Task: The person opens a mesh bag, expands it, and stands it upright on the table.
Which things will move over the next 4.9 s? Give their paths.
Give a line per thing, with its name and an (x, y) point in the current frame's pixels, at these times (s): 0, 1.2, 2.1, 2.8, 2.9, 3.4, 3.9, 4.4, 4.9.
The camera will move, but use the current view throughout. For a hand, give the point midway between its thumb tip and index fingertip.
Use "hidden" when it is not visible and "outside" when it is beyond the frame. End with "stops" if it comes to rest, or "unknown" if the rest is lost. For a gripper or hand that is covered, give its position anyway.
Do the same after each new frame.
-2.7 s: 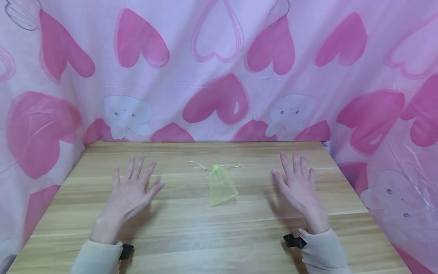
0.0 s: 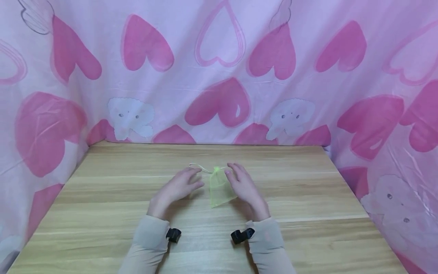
left hand: (202, 176) (211, 174) (216, 177) (219, 175) (219, 174) (219, 173) stops

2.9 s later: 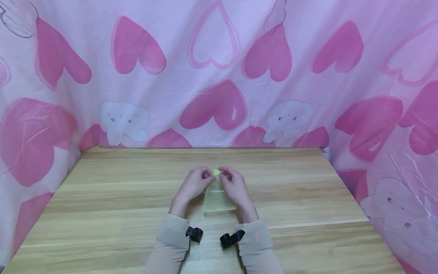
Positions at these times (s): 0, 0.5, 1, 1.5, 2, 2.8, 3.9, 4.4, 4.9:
right hand: (219, 172) (220, 173) (220, 173) (220, 174) (221, 174) (223, 174) (225, 171) (228, 166) (230, 168)

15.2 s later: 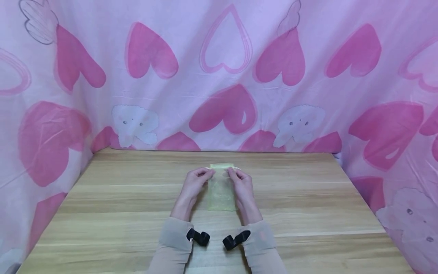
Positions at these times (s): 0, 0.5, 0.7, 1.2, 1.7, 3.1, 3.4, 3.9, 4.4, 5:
yellow mesh drawstring bag: (222, 187) (221, 189) (221, 189) (220, 187) (223, 186) (223, 189) (223, 190) (228, 194) (223, 197) (225, 200)
left hand: (215, 173) (214, 173) (214, 173) (213, 171) (207, 164) (214, 174) (215, 175) (220, 179) (220, 180) (220, 184)
right hand: (227, 170) (226, 172) (227, 171) (227, 170) (228, 170) (227, 173) (235, 168) (226, 174) (228, 181) (234, 184)

